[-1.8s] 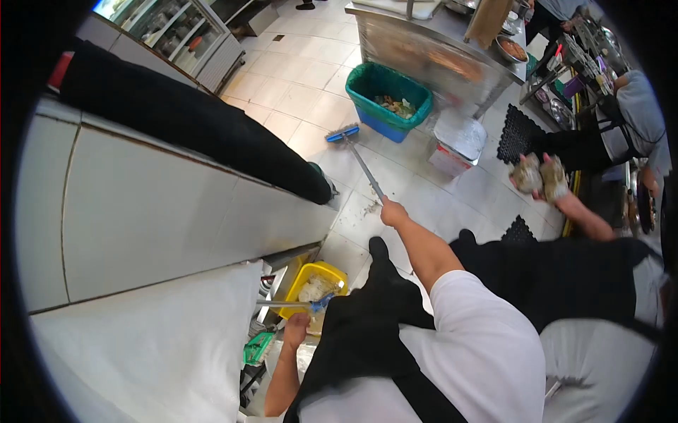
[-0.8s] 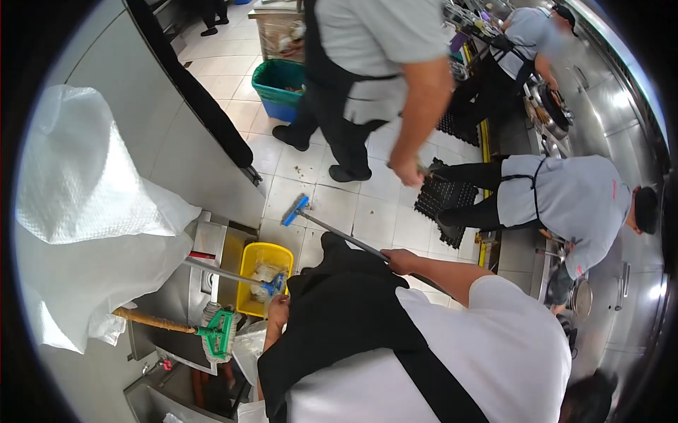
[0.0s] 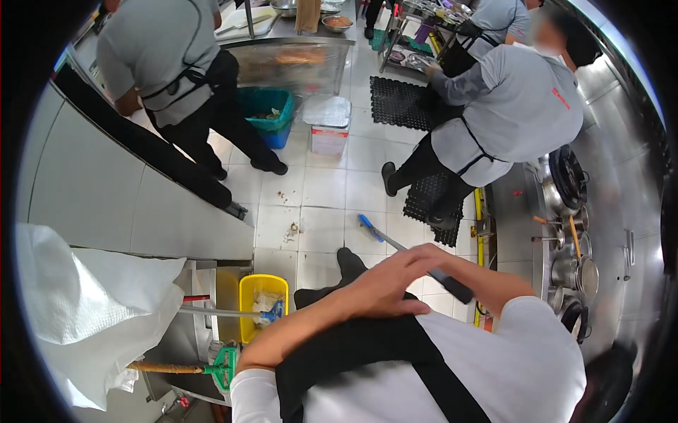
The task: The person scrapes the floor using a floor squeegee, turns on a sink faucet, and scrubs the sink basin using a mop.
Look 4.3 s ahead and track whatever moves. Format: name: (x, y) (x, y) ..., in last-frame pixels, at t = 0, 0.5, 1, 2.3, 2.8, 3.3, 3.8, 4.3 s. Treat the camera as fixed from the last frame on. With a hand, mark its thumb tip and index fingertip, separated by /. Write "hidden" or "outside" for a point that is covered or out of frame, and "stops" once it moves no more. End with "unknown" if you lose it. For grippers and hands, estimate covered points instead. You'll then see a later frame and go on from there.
blue floor squeegee with grey handle: (398, 246) (334, 246) (301, 230) (277, 228) (276, 252) (307, 277) (310, 248) (329, 319)
left hand: (426, 294)/(435, 261) (339, 269)/(334, 274) (325, 291)/(310, 276) (305, 209)/(300, 211) (323, 232)/(309, 234) (376, 280)/(356, 278) (368, 316)/(324, 305) (405, 325)/(409, 330)
right hand: (408, 252)/(402, 253) (327, 255)/(324, 246) (303, 236)/(301, 234) (295, 247)/(289, 246) (287, 259)/(285, 261) (305, 260)/(299, 267) (336, 229)/(332, 224) (332, 227)/(322, 236)

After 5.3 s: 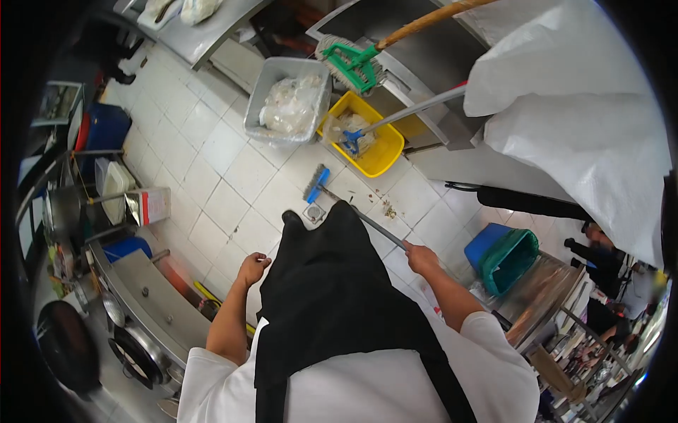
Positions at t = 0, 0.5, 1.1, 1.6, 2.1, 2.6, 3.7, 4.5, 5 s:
blue floor squeegee with grey handle: (369, 221) (426, 249) (391, 222) (379, 206) (381, 203) (381, 216) (389, 253) (411, 283) (405, 280)
grey dustpan with long black handle: hidden hidden (288, 51) (288, 51) (284, 53) (250, 60) (286, 144) (352, 209) (362, 215)
left hand: (269, 256)/(264, 256) (286, 213)/(281, 210) (275, 71)/(272, 71) (263, 25)/(260, 26) (275, 35)/(274, 36) (295, 51)/(300, 49) (391, 129)/(410, 121) (408, 211)/(407, 203) (388, 223)/(391, 215)
right hand: (412, 255)/(408, 242) (449, 279)/(452, 274) (405, 277)/(408, 278) (388, 259)/(393, 264) (392, 256)/(394, 259) (385, 262)/(390, 265) (388, 288)/(389, 284) (411, 313)/(415, 304) (409, 306)/(411, 294)

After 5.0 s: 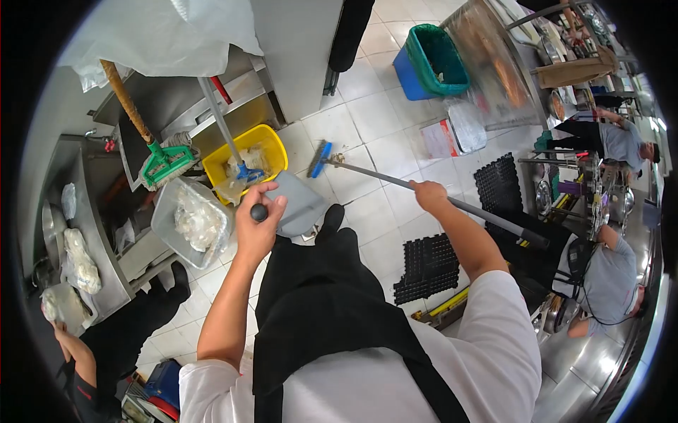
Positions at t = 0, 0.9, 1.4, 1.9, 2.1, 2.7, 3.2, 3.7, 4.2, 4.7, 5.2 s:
blue floor squeegee with grey handle: (392, 181) (376, 173) (394, 195) (387, 194) (381, 195) (363, 214) (340, 240) (357, 203) (353, 218) (396, 194) (398, 197)
grey dustpan with long black handle: (292, 205) (298, 193) (298, 197) (297, 184) (301, 183) (299, 187) (286, 201) (285, 204) (279, 206) (272, 261) (170, 325)
left hand: (283, 197)/(277, 190) (336, 215)/(331, 212) (323, 204)/(322, 198) (320, 190)/(317, 188) (325, 198)/(320, 197) (318, 210)/(313, 207) (314, 217)/(312, 214) (298, 219)/(296, 215) (295, 227)/(289, 225) (201, 323)/(203, 320) (159, 416)/(159, 410)
right hand: (420, 189)/(410, 181) (398, 205)/(398, 198) (406, 224)/(408, 214) (393, 213)/(397, 213) (387, 219)/(391, 215) (384, 252)/(387, 240) (369, 276)/(369, 261) (368, 240)/(371, 221) (389, 261)/(389, 251) (410, 216)/(413, 211) (413, 225)/(416, 220)

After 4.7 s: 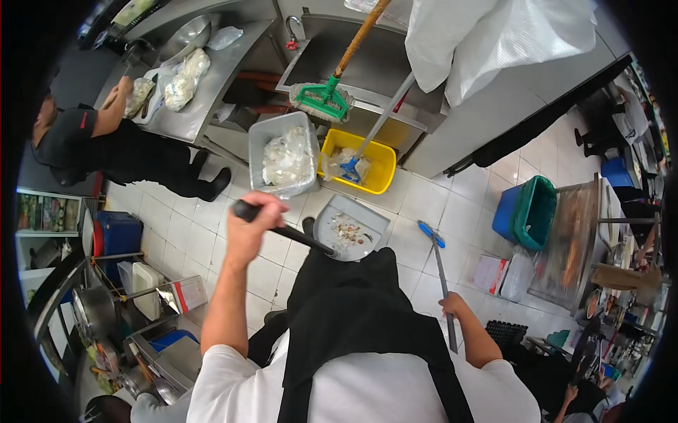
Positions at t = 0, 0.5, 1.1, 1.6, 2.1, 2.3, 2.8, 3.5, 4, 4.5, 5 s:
blue floor squeegee with grey handle: (442, 277) (439, 280) (440, 280) (443, 277) (443, 270) (441, 266) (432, 262) (391, 243) (390, 238) (417, 249) (449, 204)
grey dustpan with long black handle: (344, 231) (273, 170) (285, 168) (296, 184) (291, 161) (264, 135) (231, 79) (222, 91) (236, 109) (236, 102) (224, 108)
left hand: (275, 203)/(277, 203) (227, 176)/(231, 175) (365, 257)/(367, 251) (371, 257)/(374, 252) (372, 249)/(375, 243) (362, 229)/(365, 225) (332, 196)/(335, 196) (271, 151)/(276, 152) (237, 124)/(235, 128) (249, 134)/(244, 132) (417, 196)/(435, 165)
right hand: (438, 301)/(442, 300) (433, 309)/(437, 308) (435, 311)/(442, 306) (442, 308)/(448, 304) (442, 307)/(448, 303) (442, 304)/(446, 302) (431, 300)/(435, 298) (389, 284)/(395, 283) (389, 270)/(398, 260) (433, 264)/(434, 264) (398, 208)/(403, 208)

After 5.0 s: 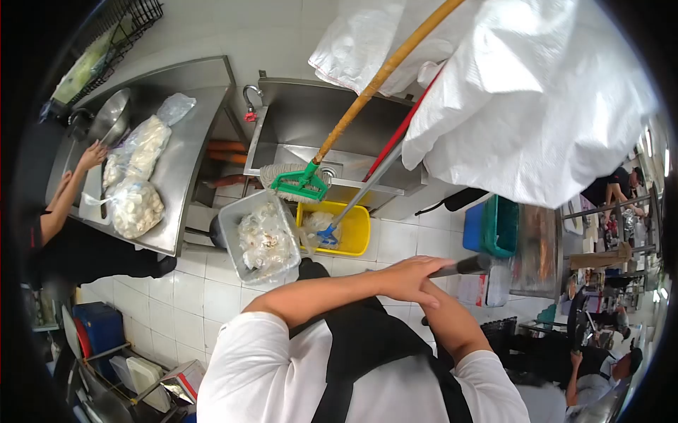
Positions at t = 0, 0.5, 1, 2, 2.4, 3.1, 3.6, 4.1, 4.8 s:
blue floor squeegee with grey handle: (445, 271) (330, 208) (472, 336) (359, 54) (381, 88) (359, 142) stops
green string mop with wooden handle: (355, 108) (355, 108) (355, 108) (355, 108) (355, 108) (392, 11) (342, 65) (259, 160) (284, 264)
left hand: (435, 293)/(442, 260) (468, 241)/(458, 240) unknown
right hand: (397, 280)/(400, 276) (391, 322)/(395, 320) (387, 322)/(387, 322) (395, 322)/(395, 321) (398, 319)/(396, 316) (396, 300)/(394, 300) (391, 308)/(391, 309) (392, 309)/(390, 307) (386, 319)/(386, 320)

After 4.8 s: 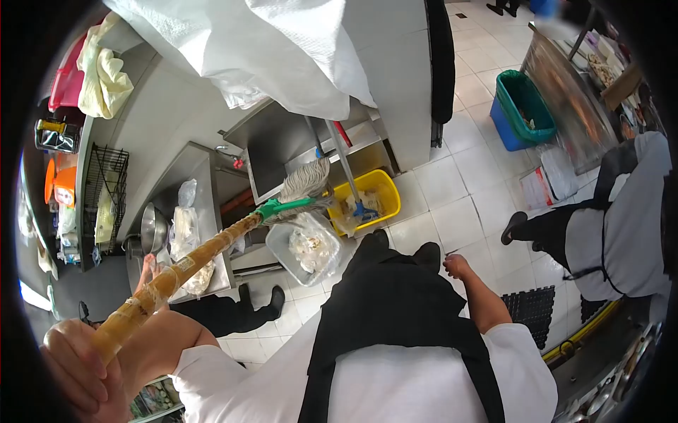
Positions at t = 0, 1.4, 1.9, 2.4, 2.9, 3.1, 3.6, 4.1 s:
green string mop with wooden handle: (207, 252) (408, 227) (364, 199) (357, 200) (419, 149) (455, 151) (445, 170) (238, 144)
left hand: (97, 387)/(58, 357) (443, 242)/(437, 240) (367, 172)/(370, 183) (365, 174)/(365, 186) (457, 150)/(443, 162) (460, 183)/(428, 141) (342, 278)/(324, 265) (309, 296)/(298, 291)
right hand: (443, 264)/(444, 265) (443, 301)/(444, 299) (443, 296)/(443, 296) (446, 291)/(446, 290) (410, 197)/(410, 176) (421, 176)/(420, 175) (599, 140)/(510, 145) unknown

